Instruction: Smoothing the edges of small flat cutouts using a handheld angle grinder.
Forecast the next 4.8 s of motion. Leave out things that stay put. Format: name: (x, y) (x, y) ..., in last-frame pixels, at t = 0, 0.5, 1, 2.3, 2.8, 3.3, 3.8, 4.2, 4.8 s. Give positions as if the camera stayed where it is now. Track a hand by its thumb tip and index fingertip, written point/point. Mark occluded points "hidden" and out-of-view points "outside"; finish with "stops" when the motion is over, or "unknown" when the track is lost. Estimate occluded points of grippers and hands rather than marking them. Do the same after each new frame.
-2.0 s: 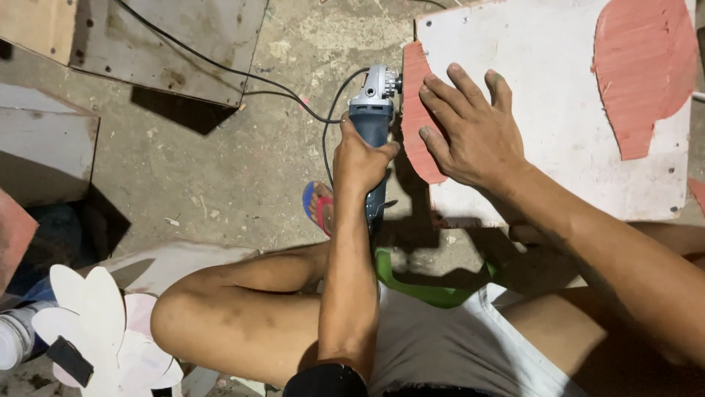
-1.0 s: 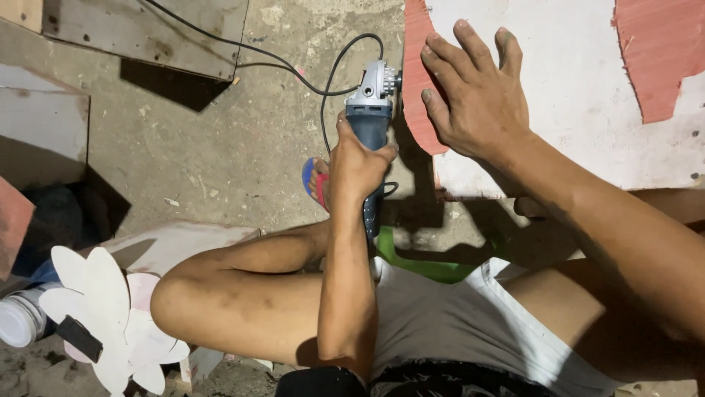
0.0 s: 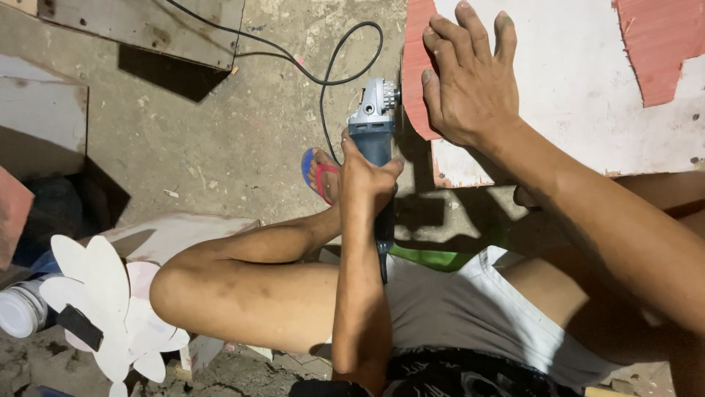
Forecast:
blue and silver angle grinder: (372, 143) (374, 164) (358, 151) (360, 135) (359, 142) (362, 163) (363, 175) (364, 177) (323, 184)
pink petal cutout with tan back: (422, 66) (419, 61) (417, 60) (419, 68) (418, 66) (419, 66) (421, 67) (428, 65) (442, 55)
left hand: (398, 158)/(340, 130) (399, 176)/(342, 147) (385, 168)/(327, 133) (385, 151)/(330, 118) (386, 160)/(332, 130) (390, 176)/(332, 149) (392, 189)/(317, 155) (393, 189)/(346, 176) (351, 182)/(325, 174)
right hand: (426, 75)/(430, 34) (426, 69)/(435, 30) (422, 90)/(429, 33) (431, 112)/(425, 41) (424, 112)/(428, 39) (422, 113)/(428, 40) (418, 109)/(440, 40) (410, 105)/(461, 56) (411, 144)/(442, 125)

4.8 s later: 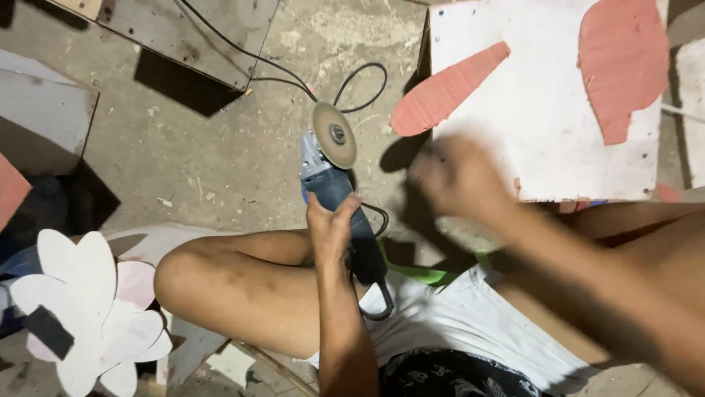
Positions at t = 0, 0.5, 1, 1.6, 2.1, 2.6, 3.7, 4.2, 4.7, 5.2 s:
blue and silver angle grinder: (332, 193) (313, 196) (304, 171) (328, 162) (331, 170) (386, 174) (386, 160) (373, 156) (353, 151) (318, 155)
pink petal cutout with tan back: (448, 90) (448, 90) (448, 90) (454, 82) (463, 95) (447, 98) (446, 109) (440, 105) (434, 110) (461, 132)
left hand: (358, 192)/(333, 185) (346, 198)/(331, 177) (351, 193)/(340, 178) (373, 176)/(344, 168) (372, 182)/(345, 171) (404, 197)/(378, 182) (399, 189)/(375, 168) (394, 187)/(361, 169) (380, 183)/(352, 166) (345, 176)/(326, 170)
right hand: (416, 159)/(442, 147) (356, 274)/(354, 249) (456, 165)/(452, 137) (493, 100)/(506, 78) (502, 128)/(503, 118) (468, 125)/(474, 124) (475, 124)/(479, 116) (474, 120)/(480, 109) (475, 123)/(481, 117) (507, 114)/(493, 100)

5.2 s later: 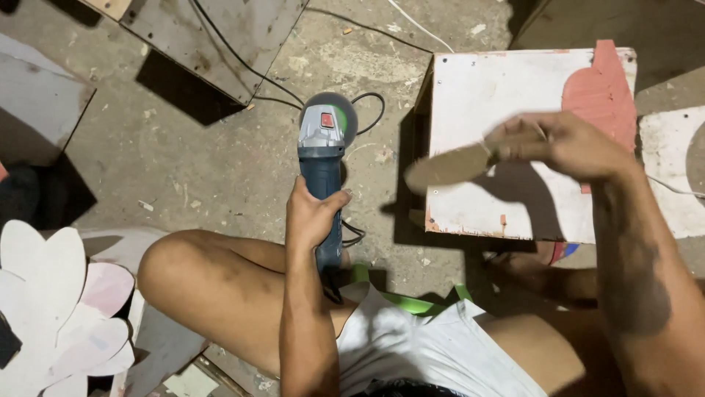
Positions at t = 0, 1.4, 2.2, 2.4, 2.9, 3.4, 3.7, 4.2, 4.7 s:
blue and silver angle grinder: (321, 172) (360, 183) (353, 171) (384, 188) (352, 172) (338, 170) (344, 174) (372, 191) (351, 169)
pink petal cutout with tan back: (458, 165) (441, 154) (442, 149) (451, 153) (449, 159) (461, 136) (452, 147) (434, 143) (430, 143)
left hand: (345, 194)/(326, 187) (382, 212)/(351, 197) (379, 202)/(350, 185) (397, 220)/(373, 196) (376, 203)/(348, 185) (367, 199)/(340, 183) (367, 202)/(338, 188) (386, 218)/(351, 192) (370, 200)/(344, 181)
right hand: (502, 154)/(490, 140) (451, 163)/(461, 142) (461, 166)/(472, 137) (460, 159)/(464, 145) (473, 164)/(476, 155) (491, 158)/(491, 149) (452, 190)/(469, 164) (443, 170)/(447, 157) (447, 165)/(449, 160)

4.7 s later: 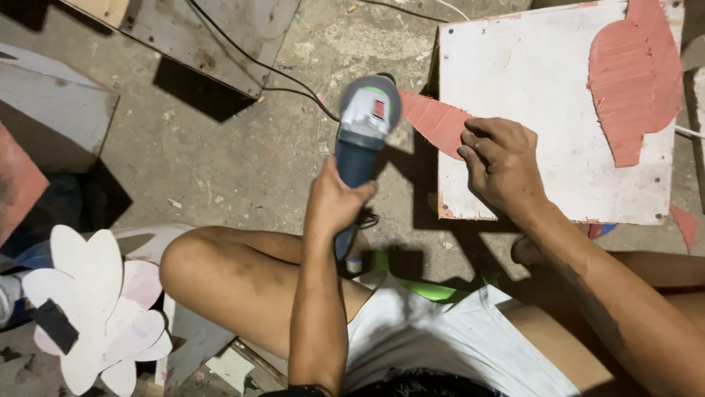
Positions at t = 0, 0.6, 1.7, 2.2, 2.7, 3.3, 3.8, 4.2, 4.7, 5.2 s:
blue and silver angle grinder: (357, 158) (379, 180) (358, 158) (326, 131) (365, 164) (334, 140) (352, 153) (359, 159) (372, 146) (320, 129)
pink petal cutout with tan back: (439, 124) (444, 126) (432, 113) (424, 106) (432, 111) (427, 107) (428, 117) (432, 113) (436, 116) (424, 109)
left hand: (377, 189)/(350, 170) (396, 211)/(367, 182) (375, 184)/(356, 159) (350, 158)/(330, 138) (377, 188)/(357, 162) (357, 160)/(334, 146) (367, 187)/(339, 166) (376, 188)/(348, 159) (385, 181)/(362, 152) (347, 157)/(320, 142)
right hand: (460, 146)/(462, 140) (455, 155)/(465, 136) (447, 142)/(452, 125) (447, 142)/(452, 126) (449, 140)/(452, 126) (443, 138)/(452, 123) (445, 144)/(467, 109) (446, 129)/(463, 114) (458, 122)/(464, 119) (458, 120)/(463, 118)

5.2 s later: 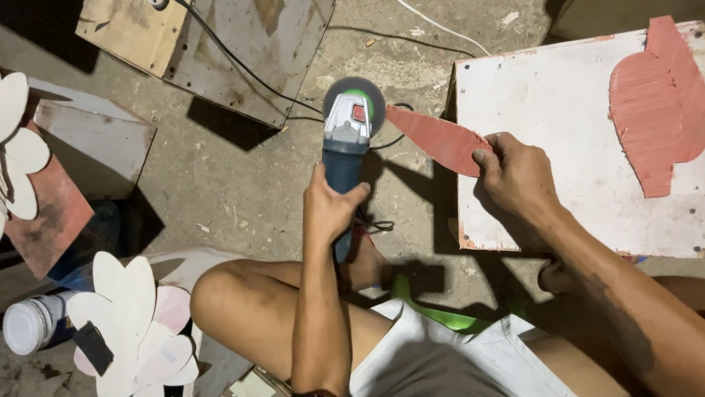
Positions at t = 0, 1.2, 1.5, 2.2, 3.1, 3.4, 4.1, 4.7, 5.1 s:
blue and silver angle grinder: (343, 164) (356, 194) (371, 203) (381, 188) (396, 245) (384, 249) (378, 213) (381, 214) (391, 219)
pink petal cutout with tan back: (443, 141) (462, 159) (457, 153) (463, 152) (461, 157) (462, 152) stops
left hand: (369, 190)/(342, 176) (376, 218)/(354, 212) (387, 230)/(365, 209) (386, 223)/(380, 188) (391, 280)/(388, 250) (380, 285)/(382, 242) (379, 240)/(367, 215) (385, 238)/(372, 202) (389, 246)/(378, 213)
right hand: (478, 151)/(483, 149) (459, 92)/(465, 87) (465, 121)/(462, 95) (467, 114)/(462, 98) stops

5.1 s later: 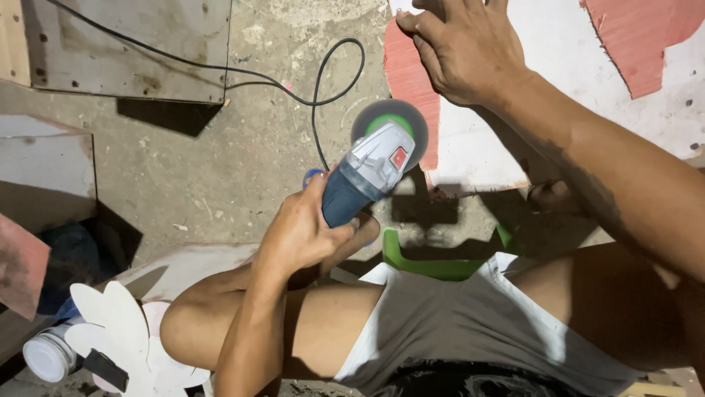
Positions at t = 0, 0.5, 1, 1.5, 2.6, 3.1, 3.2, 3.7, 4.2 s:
blue and silver angle grinder: (348, 193) (351, 192) (356, 195) (349, 199) (317, 177) (333, 156) (326, 137) (308, 158) (326, 162)
pink petal cutout with tan back: (415, 90) (416, 91) (416, 90) (413, 92) (422, 98) (427, 99) (427, 97) stops
left hand: (351, 226)/(334, 188) (360, 225)/(337, 192) (366, 229)/(342, 196) (361, 228)/(349, 186) (336, 214)/(310, 183) (349, 186)/(321, 156) (342, 174)/(315, 144) (331, 182)/(305, 162) (342, 190)/(315, 169)
right hand: (414, 36)/(402, 19) (414, 35)/(402, 18) (413, 34)/(403, 17) (416, 33)/(412, 12) (444, 155)/(442, 140) (444, 153)/(443, 148) (445, 152)/(445, 149) (475, 124)/(464, 116) (478, 123)/(461, 116)

